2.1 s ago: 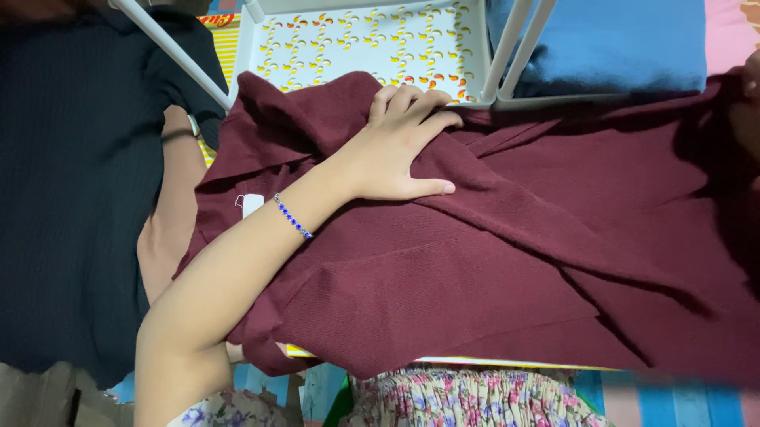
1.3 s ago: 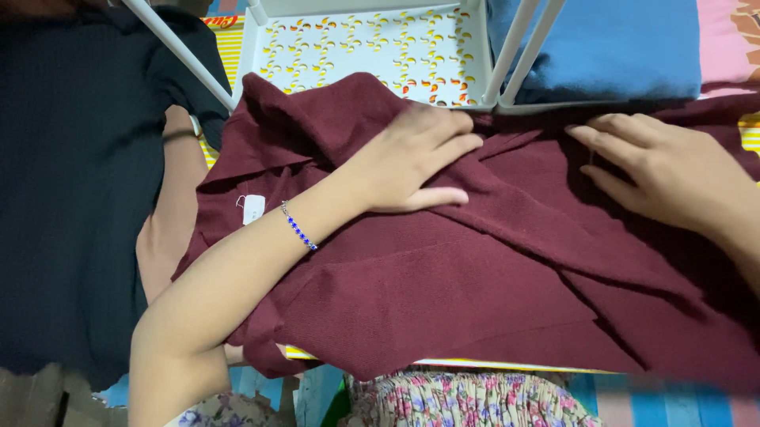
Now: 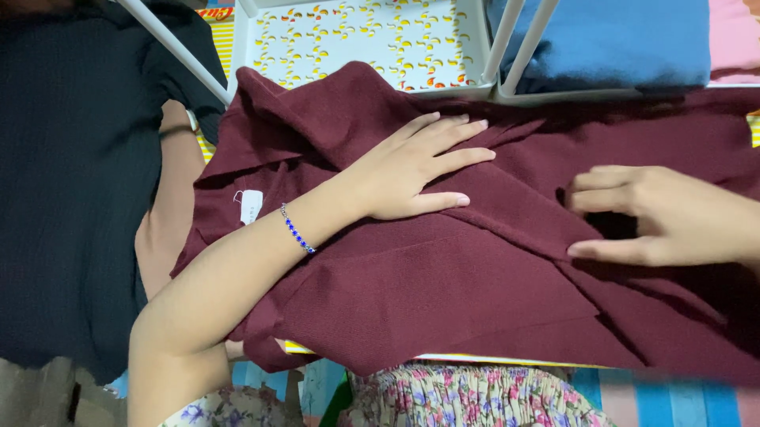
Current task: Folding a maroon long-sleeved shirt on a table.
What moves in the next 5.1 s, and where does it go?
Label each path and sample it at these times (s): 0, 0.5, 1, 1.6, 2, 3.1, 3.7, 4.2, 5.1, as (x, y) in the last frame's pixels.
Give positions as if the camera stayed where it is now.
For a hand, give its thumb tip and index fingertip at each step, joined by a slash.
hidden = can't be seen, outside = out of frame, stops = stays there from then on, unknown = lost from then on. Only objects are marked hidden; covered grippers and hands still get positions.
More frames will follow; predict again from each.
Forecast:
maroon long-sleeved shirt: (475, 231) (468, 240) (433, 244) (448, 239) (457, 252) (493, 234) (493, 236) (492, 236) (488, 268)
left hand: (464, 203)/(492, 152) (441, 209)/(464, 164) (232, 366)/(257, 334) (246, 300)/(250, 279) (401, 149)/(403, 175) (348, 110)/(329, 78) (343, 142)/(321, 87) (319, 141)/(326, 103) (413, 263)/(388, 203)
right hand: (586, 256)/(579, 208) (605, 250)/(589, 217) (606, 207)/(583, 183) (603, 215)/(578, 166) (444, 303)/(398, 217) (655, 235)/(606, 173) (671, 131)/(655, 104) (676, 154)/(687, 132) (702, 236)/(703, 200)

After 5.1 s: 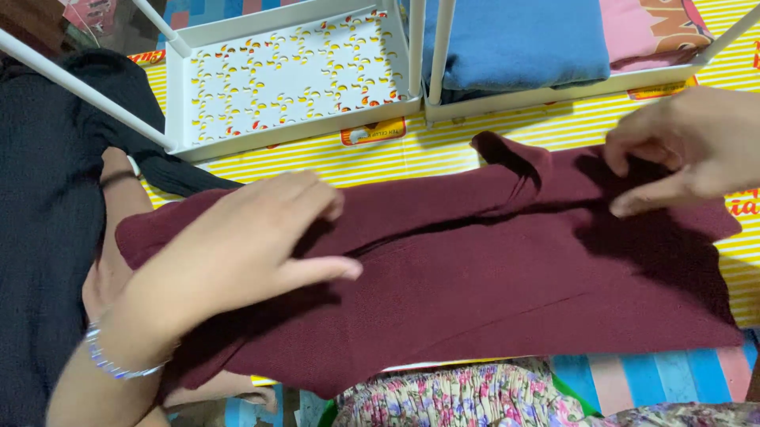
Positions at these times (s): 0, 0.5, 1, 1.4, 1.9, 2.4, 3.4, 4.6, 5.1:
maroon long-sleeved shirt: (433, 270) (437, 267) (435, 266) (426, 268) (430, 229) (432, 226) (443, 233) (437, 203) (441, 216)
left hand: (348, 278)/(318, 222) (414, 261)/(438, 197) (410, 244)/(437, 194) (409, 248)/(431, 189) (330, 232)/(344, 160) (271, 216)/(267, 174) (316, 255)/(284, 236) (266, 224)/(268, 199) (305, 301)/(297, 279)
right hand: (629, 211)/(626, 177) (573, 195)/(559, 162) (599, 178)/(596, 128) (471, 244)/(446, 177) (512, 197)/(483, 147) (509, 198)/(480, 147) (531, 201)/(533, 164) unknown

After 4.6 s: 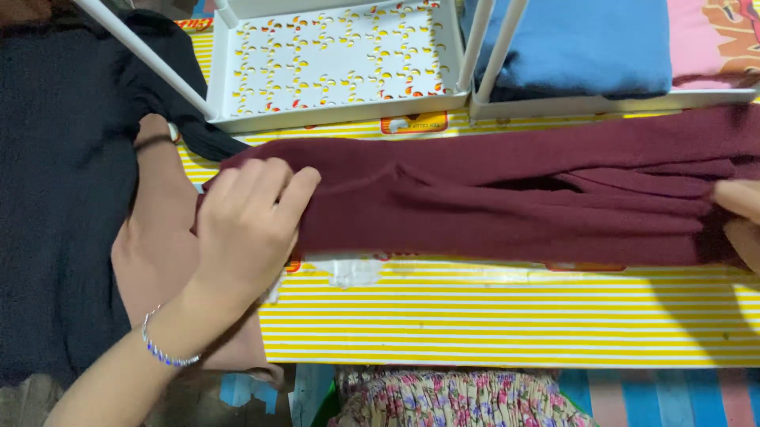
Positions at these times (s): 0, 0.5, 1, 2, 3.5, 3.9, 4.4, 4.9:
maroon long-sleeved shirt: (481, 199) (482, 212) (483, 231) (469, 233) (493, 233) (489, 227) (451, 228) (442, 229)
left hand: (304, 201)/(311, 176) (335, 282)/(328, 260) (362, 289)/(363, 234) (335, 223)/(329, 170) (305, 326)/(325, 253) (291, 284)/(297, 226) (270, 248)/(269, 201) (278, 243)/(231, 199)

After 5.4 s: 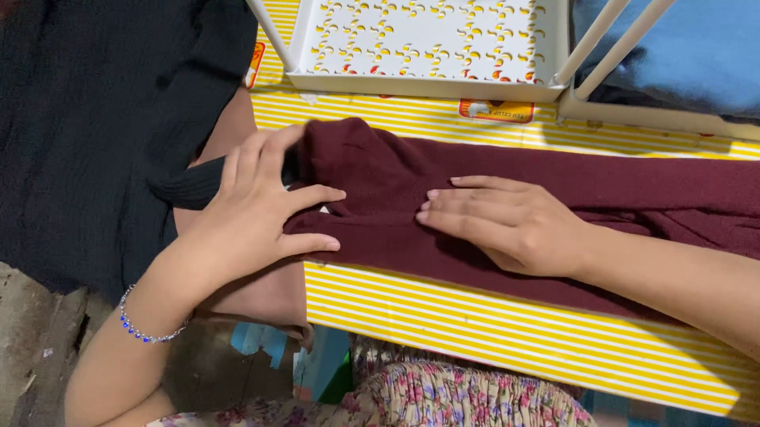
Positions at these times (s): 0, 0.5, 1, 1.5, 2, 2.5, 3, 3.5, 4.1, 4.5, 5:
maroon long-sleeved shirt: (522, 219) (529, 221) (545, 223) (593, 213) (659, 231) (687, 255) (682, 237) (677, 238) (595, 237) (569, 228) (564, 226)
left hand: (333, 247)/(339, 198) (340, 209)/(337, 191) (353, 218)/(343, 200) (425, 205)/(404, 172) (640, 259)/(647, 248) outside/(700, 236) (609, 207)/(592, 187) (627, 178)/(596, 165) (508, 188)/(506, 160) (478, 173)/(508, 141) (514, 154)/(520, 136)
right hand: (456, 237)/(421, 220) (451, 220)/(419, 184) (451, 221)/(430, 182) (494, 295)/(468, 232) (494, 347)/(484, 296) (542, 344)/(518, 296) (617, 306)/(555, 258) (622, 298)/(594, 277) (491, 299)/(468, 255) (468, 302)/(436, 260) (511, 307)/(473, 272)

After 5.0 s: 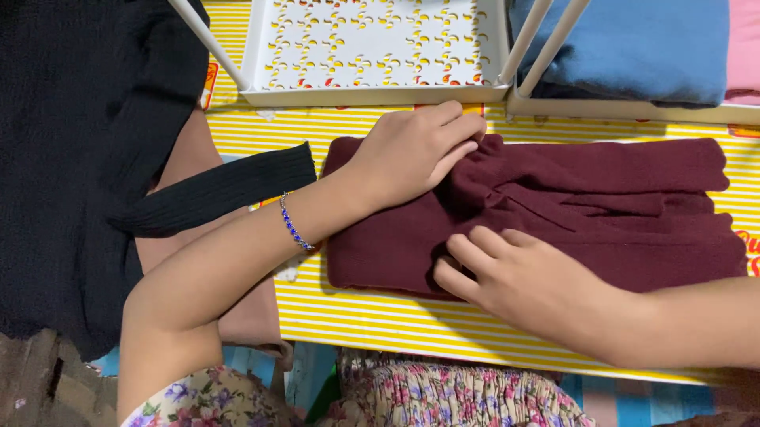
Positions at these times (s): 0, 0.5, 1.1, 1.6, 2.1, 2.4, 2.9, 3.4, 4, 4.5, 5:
maroon long-sleeved shirt: (522, 216) (531, 226) (523, 227) (522, 225) (523, 227) (538, 217) (536, 222) (536, 222) (533, 221) stops
left hand: (472, 151)/(475, 133) (446, 132)/(444, 109) (473, 297)/(497, 270) (510, 312)/(493, 267) (436, 132)/(419, 135) (446, 120)/(434, 109) (476, 159)/(482, 142) (482, 169)/(482, 131) (441, 130)/(450, 112) (460, 226)/(459, 145) (411, 199)/(397, 130)
right hand: (481, 299)/(443, 268) (502, 222)/(459, 199) (483, 198)/(491, 159) (499, 182)/(475, 147) (497, 164)/(476, 128) (479, 315)/(456, 255) (475, 293)/(460, 267) (493, 309)/(464, 271) (442, 269)/(446, 170) (469, 253)/(542, 186) (437, 242)/(457, 138)

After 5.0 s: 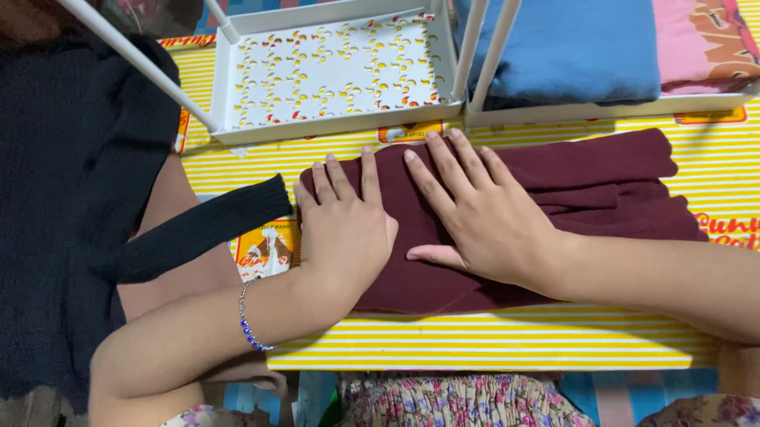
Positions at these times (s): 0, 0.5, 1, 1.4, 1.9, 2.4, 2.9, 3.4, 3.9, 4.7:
maroon long-sleeved shirt: (493, 223) (482, 232) (491, 228) (493, 230) (491, 229) (489, 241) (484, 238) (474, 241) (436, 237) (410, 242)
left hand: (383, 213)/(361, 149) (393, 214)/(358, 156) (408, 236)/(380, 161) (436, 287)/(429, 198) (385, 234)/(374, 156) (356, 238)/(376, 183) (342, 189)/(398, 160) (380, 223)/(415, 205) (354, 185)/(361, 161) (352, 190)/(340, 159)
right hand: (409, 253)/(414, 152) (433, 237)/(417, 159) (435, 235)/(423, 159) (437, 236)/(425, 159) (437, 235)/(424, 161) (457, 342)/(421, 296) (456, 346)/(427, 301) (471, 331)/(452, 304) (450, 345)/(448, 310) (476, 331)/(441, 269)

